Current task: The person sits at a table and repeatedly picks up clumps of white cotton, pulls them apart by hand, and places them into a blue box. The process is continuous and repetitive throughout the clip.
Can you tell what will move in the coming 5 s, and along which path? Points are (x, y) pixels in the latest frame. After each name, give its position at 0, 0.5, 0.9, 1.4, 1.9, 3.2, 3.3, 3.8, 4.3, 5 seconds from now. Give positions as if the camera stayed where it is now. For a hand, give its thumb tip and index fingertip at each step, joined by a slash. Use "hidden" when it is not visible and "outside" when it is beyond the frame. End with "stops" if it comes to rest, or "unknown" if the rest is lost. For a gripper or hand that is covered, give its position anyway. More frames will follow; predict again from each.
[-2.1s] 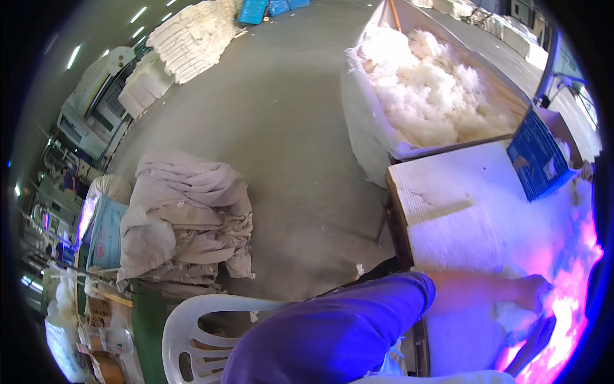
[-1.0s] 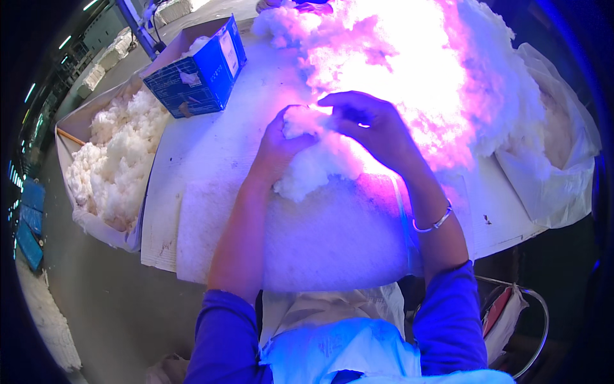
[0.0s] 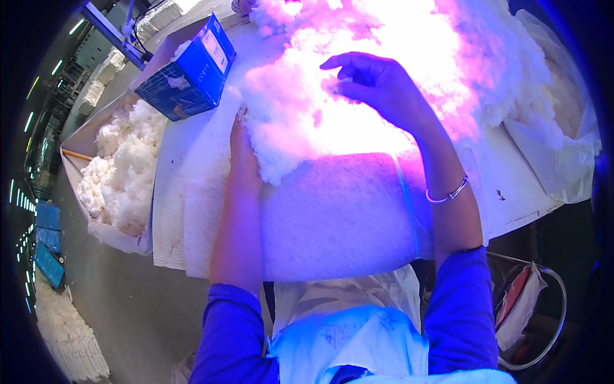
large fluffy white cotton clump: (283, 115) (279, 118) (312, 131) (294, 122) (302, 124) (260, 111) (268, 114) (302, 111) (318, 126) (294, 112)
left hand: (264, 110)/(263, 96) (256, 110)/(249, 96) (306, 117)/(297, 88) (274, 108)/(275, 99) (311, 128)/(307, 114) (227, 98)/(243, 91) (224, 98)/(243, 89) (228, 103)/(248, 88) (292, 108)/(269, 83) (274, 98)/(241, 76)
right hand: (333, 88)/(324, 71) (354, 85)/(365, 89) (329, 100)/(320, 68) (344, 108)/(338, 94) (333, 86)/(325, 80) (259, 108)/(257, 79) (271, 106)/(266, 85) (336, 72)/(316, 73) (324, 86)/(307, 86) (320, 94)/(312, 87)

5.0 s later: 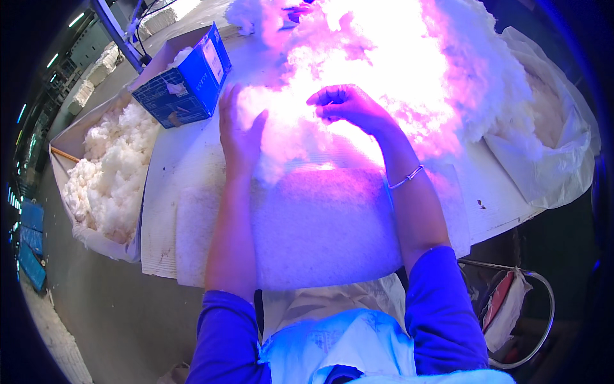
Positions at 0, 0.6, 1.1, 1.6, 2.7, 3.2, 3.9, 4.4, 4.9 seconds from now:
large fluffy white cotton clump: (288, 127) (286, 133) (296, 147) (293, 135) (289, 121) (291, 133) (288, 135) (284, 99) (274, 111)
left hand: (270, 112)/(239, 88) (293, 132)/(284, 126) (300, 134)/(291, 109) (294, 147)/(296, 132) (276, 133)/(273, 113) (306, 132)/(299, 115) (290, 125)/(285, 115) (242, 115)/(239, 105) (225, 119)/(236, 110)
right hand: (314, 110)/(306, 103) (304, 114)/(298, 100) (295, 103)/(296, 105) (320, 96)/(313, 73) (330, 114)/(316, 89) (271, 78)/(257, 62) (258, 76)/(260, 66) (324, 75)/(314, 74) (323, 94)/(310, 90)

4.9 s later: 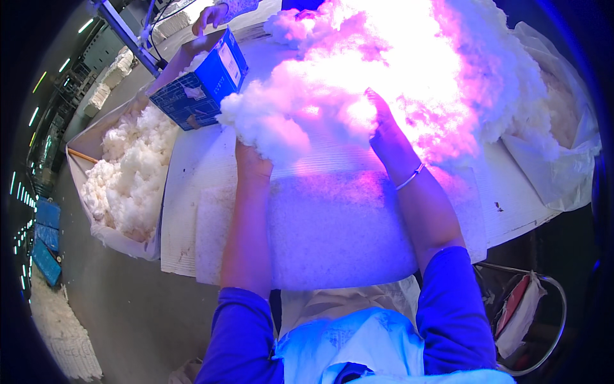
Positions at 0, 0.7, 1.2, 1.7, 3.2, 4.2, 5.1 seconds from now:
large fluffy white cotton clump: (293, 113) (292, 116) (310, 102) (288, 103) (295, 113) (291, 117) (302, 107)
left hand: (244, 122)/(254, 112) (283, 128)/(274, 105) (286, 114)/(277, 101) (262, 114)/(257, 101) (297, 120)/(294, 112) (256, 121)/(267, 119) (287, 130)/(278, 108)
right hand: (340, 96)/(327, 92) (304, 109)/(304, 99) (346, 85)/(319, 81) (331, 107)/(322, 97) (197, 23)/(194, 15) (334, 79)/(317, 77) (321, 85)/(308, 81)

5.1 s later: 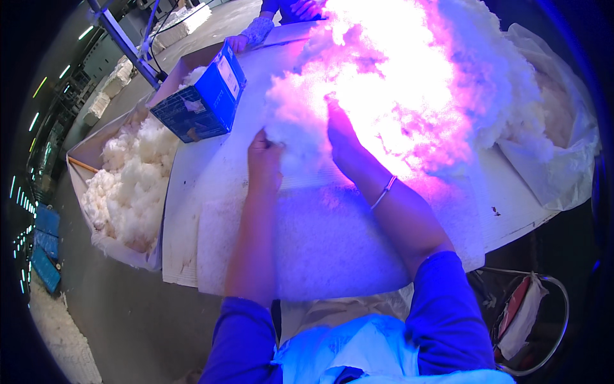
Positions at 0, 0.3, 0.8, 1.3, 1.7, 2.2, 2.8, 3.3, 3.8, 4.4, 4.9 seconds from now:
large fluffy white cotton clump: (299, 120) (287, 123) (301, 127) (120, 206) (138, 225) hidden hidden hidden hidden hidden hidden
small wad of cotton bits: hidden hidden hidden hidden hidden hidden (380, 184) (367, 183) (368, 163) (383, 181) (349, 155)
left hand: (285, 142)/(277, 121) (248, 141)/(242, 125) (289, 135)/(276, 112) (137, 173)/(126, 195) (376, 170)/(371, 154) (396, 183)/(406, 175) (393, 186)/(397, 179) (380, 180)/(384, 173) (385, 166)/(374, 136) (390, 183)/(388, 174) (361, 153)/(358, 142)
right hand: (318, 98)/(306, 94) (341, 97)/(324, 90) (311, 118)/(314, 101) (300, 109)/(299, 104) (361, 73)/(363, 55) (328, 132)/(337, 111) (402, 89)/(406, 79) (398, 137)/(394, 132) (390, 142)/(388, 140) (375, 134)/(368, 127) (357, 126)/(353, 126)

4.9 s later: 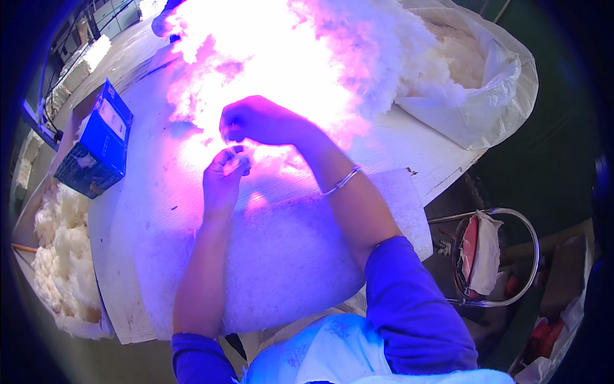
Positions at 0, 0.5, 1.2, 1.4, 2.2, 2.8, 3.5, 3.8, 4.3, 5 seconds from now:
small wad of cotton bits: (236, 164) (236, 168) (242, 164) (239, 164) (249, 163) (260, 166) (236, 164) (269, 172) (262, 166) (275, 174)
left hand: (246, 158)/(242, 148) (257, 160)/(239, 136) (259, 160)/(245, 137) (257, 158)/(238, 131) (266, 162)/(247, 135) (265, 162)/(269, 153) (255, 157)/(239, 131) (289, 181)/(281, 144) (270, 162)/(267, 150) (290, 184)/(282, 142)
right hand: (231, 134)/(227, 134) (295, 97)/(293, 90) (329, 79)/(330, 68) (325, 81)/(328, 75) (318, 28)/(316, 20) (281, 132)/(276, 130) (407, 81)/(406, 81) (321, 154)/(325, 151) (408, 79)/(416, 71) (295, 176)/(295, 171)

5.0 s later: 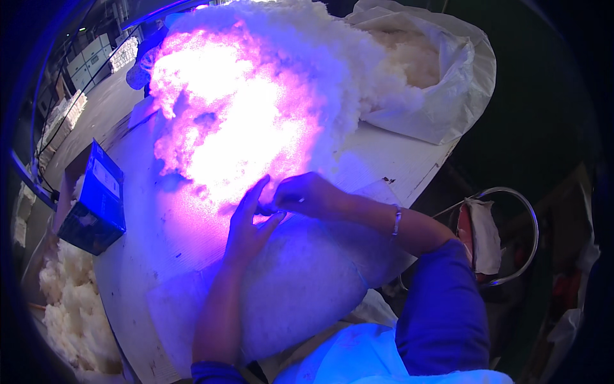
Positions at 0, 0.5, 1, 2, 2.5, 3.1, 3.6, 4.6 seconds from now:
small wad of cotton bits: (264, 210) (243, 202) (246, 204) (245, 207) (260, 209) (248, 206) (260, 211) (261, 209)
left hand: (280, 216)/(264, 180) (257, 196)/(248, 181) (258, 200)/(251, 185) (262, 200)/(250, 179) (274, 208)/(260, 177) (261, 201)/(256, 183) (266, 207)/(259, 182) (265, 205)/(265, 195)
right hand: (282, 208)/(281, 204) (326, 110)/(321, 92) (319, 88)/(318, 82) (320, 83)/(323, 77) (274, 200)/(275, 197) (312, 86)/(313, 80) (264, 204)/(263, 201) (283, 141)/(283, 143)

